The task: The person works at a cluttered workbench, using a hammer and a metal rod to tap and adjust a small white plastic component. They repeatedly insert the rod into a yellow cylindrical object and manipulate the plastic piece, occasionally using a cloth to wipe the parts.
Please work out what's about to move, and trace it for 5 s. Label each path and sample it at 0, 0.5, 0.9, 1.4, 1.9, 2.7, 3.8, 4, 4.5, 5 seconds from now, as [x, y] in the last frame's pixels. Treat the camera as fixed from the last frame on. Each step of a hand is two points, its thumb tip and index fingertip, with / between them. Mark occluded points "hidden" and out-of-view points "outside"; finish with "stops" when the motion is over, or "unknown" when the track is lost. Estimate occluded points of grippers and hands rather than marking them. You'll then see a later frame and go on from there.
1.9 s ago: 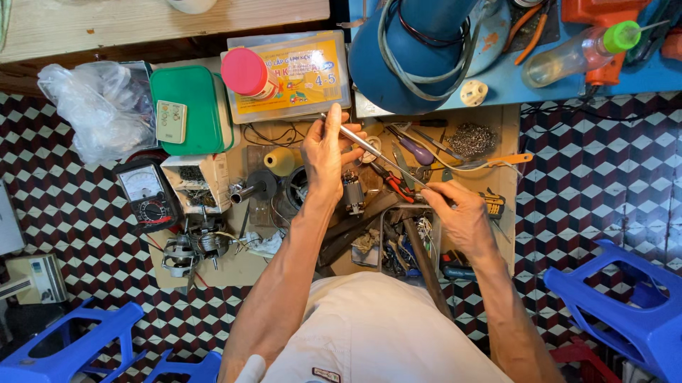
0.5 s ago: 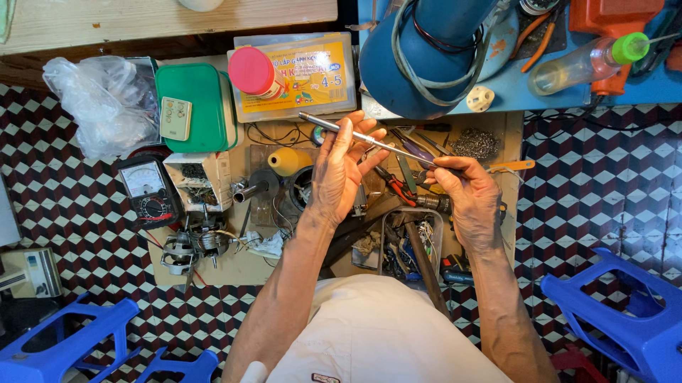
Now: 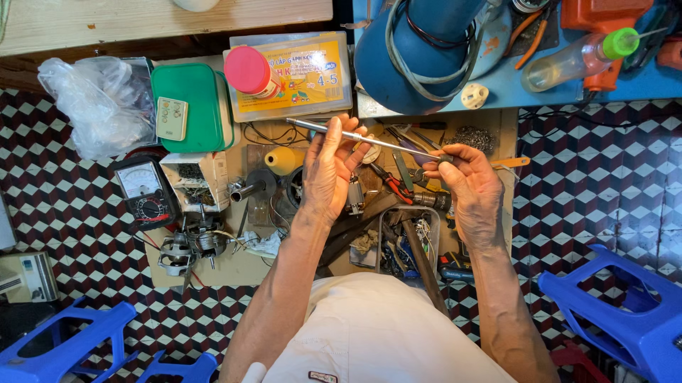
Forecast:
steel rod with black end sleeve: [370, 140] [367, 142] [365, 146] [356, 151] [364, 158] [391, 164] [377, 150] [381, 149] [378, 154] [389, 161]
left hand: [334, 126]/[346, 121] [333, 128]/[346, 123] [326, 130]/[341, 128] [321, 135]/[337, 134] [336, 140]/[348, 141] [379, 151]/[390, 151] [377, 140]/[380, 139] [385, 142]/[388, 138] [387, 151]/[393, 148] [390, 150]/[389, 137]
right hand: [446, 167]/[446, 150] [453, 161]/[444, 157] [442, 169]/[438, 158] [435, 177]/[429, 159] [402, 185]/[408, 162] [396, 169]/[410, 147] [449, 175]/[437, 169] [448, 175]/[430, 175] [429, 176]/[413, 181] [413, 186]/[402, 179]

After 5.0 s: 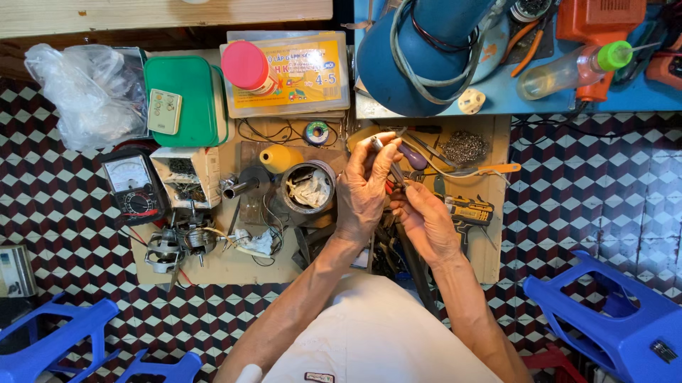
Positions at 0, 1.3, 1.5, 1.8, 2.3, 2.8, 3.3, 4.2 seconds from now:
steel rod with black end sleeve: [390, 163] [398, 172] [394, 170] [390, 176] [382, 187] [383, 238] [292, 142] [310, 129]
claw hammer with dark wooden handle: [415, 266] [415, 266] [415, 266] [415, 266] [415, 266] [415, 266] [415, 266] [417, 239]
left hand: [393, 153]/[392, 139] [400, 162]/[399, 157] [393, 159]/[394, 156] [379, 158]/[382, 155] [363, 173]/[369, 165] [367, 243]/[368, 229] [314, 154]/[315, 144] [324, 144]/[320, 139]
right hand: [413, 189]/[402, 181] [428, 186]/[413, 192] [427, 190]/[414, 193] [433, 192]/[416, 203] [432, 204]/[417, 205] [408, 229]/[412, 220] [420, 238]/[434, 224] [405, 257]/[418, 244]

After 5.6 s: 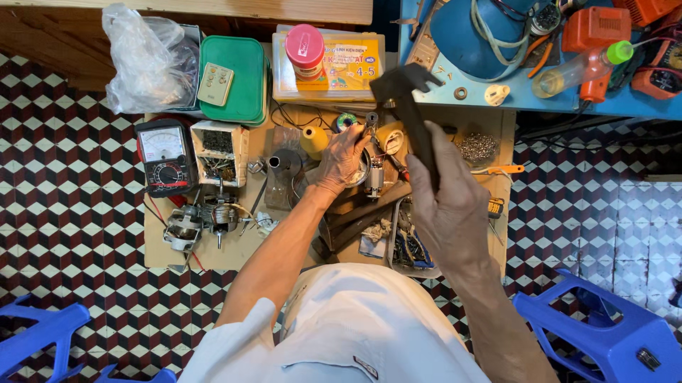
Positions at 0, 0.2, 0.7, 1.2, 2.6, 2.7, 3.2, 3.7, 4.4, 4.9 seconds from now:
steel rod with black end sleeve: [365, 130] [366, 132] [365, 136] [359, 142] [395, 126] [395, 125] [397, 117] [405, 117] [402, 117] [392, 113]
claw hammer with dark wooden handle: [417, 130] [409, 137] [399, 149] [394, 149] [420, 249] stops
left hand: [363, 139]/[362, 129] [364, 140]/[362, 129] [365, 141]/[364, 131] [363, 141]/[362, 125] [397, 126]/[404, 125] [399, 123]/[406, 124] [404, 118]/[411, 117] [402, 116]/[411, 116] [397, 118]/[404, 118] [393, 113]/[398, 109]
right hand: [415, 160]/[427, 129] [399, 161]/[413, 131] [399, 160]/[411, 139] [396, 161]/[403, 143] [430, 145]/[431, 137] [432, 141]/[431, 137] [439, 125]/[433, 141] [434, 130]/[434, 124] [437, 122]/[437, 117] [445, 118]/[433, 117]

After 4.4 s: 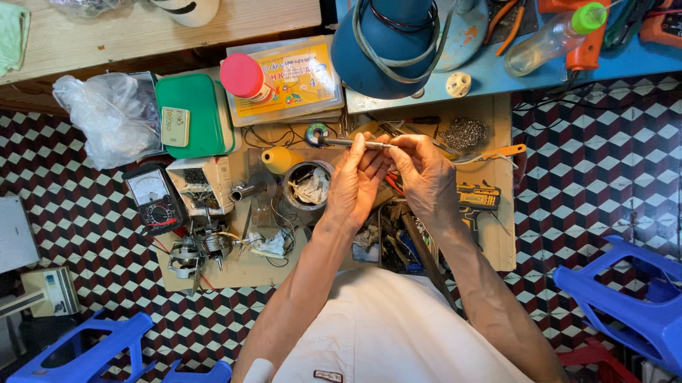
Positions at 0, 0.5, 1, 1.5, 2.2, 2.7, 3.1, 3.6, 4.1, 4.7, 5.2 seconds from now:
steel rod with black end sleeve: [359, 144] [346, 142] [345, 140] [344, 139] [337, 137] stops
left hand: [356, 141]/[368, 136] [346, 142]/[356, 132] [347, 141]/[356, 128] [347, 141]/[357, 128] [345, 138]/[354, 123] [341, 137]/[350, 128] [340, 136]/[350, 129] [342, 134]/[349, 134] [340, 134]/[346, 134] [340, 135]/[347, 138] [342, 138]/[349, 140]
right hand: [393, 150]/[394, 141] [403, 142]/[393, 139] [393, 148]/[390, 140] [390, 150]/[390, 140] [391, 130]/[379, 131] [391, 132]/[376, 134] [380, 144]/[376, 136] [379, 144]/[382, 134] [383, 142]/[379, 137] [385, 137]/[380, 151] [386, 138]/[381, 156]

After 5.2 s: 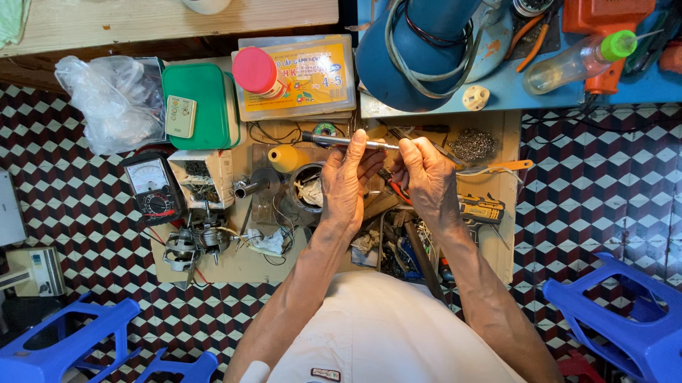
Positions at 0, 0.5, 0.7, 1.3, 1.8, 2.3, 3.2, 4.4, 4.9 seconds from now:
steel rod with black end sleeve: [353, 143] [355, 143] [356, 144] [364, 150] [358, 147] [397, 172] [406, 157] [406, 150] [405, 151]
left hand: [358, 140]/[363, 143] [358, 138]/[364, 142] [358, 139]/[366, 144] [363, 142]/[371, 146] [365, 143]/[368, 138] [372, 199]/[383, 172] [380, 127]/[388, 121] [380, 122]/[387, 116] [381, 120]/[386, 116]
right hand: [404, 145]/[397, 162] [404, 145]/[397, 160] [402, 144]/[395, 160] [411, 139]/[402, 155] [419, 140]/[394, 142] [400, 152]/[382, 159] [398, 157]/[401, 145] [408, 152]/[396, 150] [410, 149]/[394, 150]

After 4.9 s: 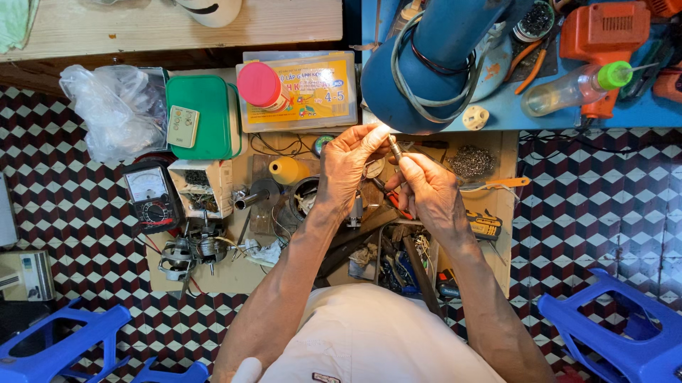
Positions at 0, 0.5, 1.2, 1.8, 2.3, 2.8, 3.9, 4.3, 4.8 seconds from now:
steel rod with black end sleeve: [402, 163] [399, 163] [397, 168] [396, 167] [396, 167] [396, 168] [398, 184] stops
left hand: [379, 133]/[384, 128] [379, 130]/[381, 131] [377, 132]/[376, 133] [376, 131]/[384, 134] [370, 133]/[384, 131] [374, 138]/[391, 138] [370, 143]/[384, 148] stops
right hand: [407, 161]/[391, 162] [400, 165]/[393, 162] [403, 164]/[389, 166] [397, 167]/[391, 164] [395, 168]/[389, 166] [397, 169]/[390, 165] [399, 171]/[381, 176] stops

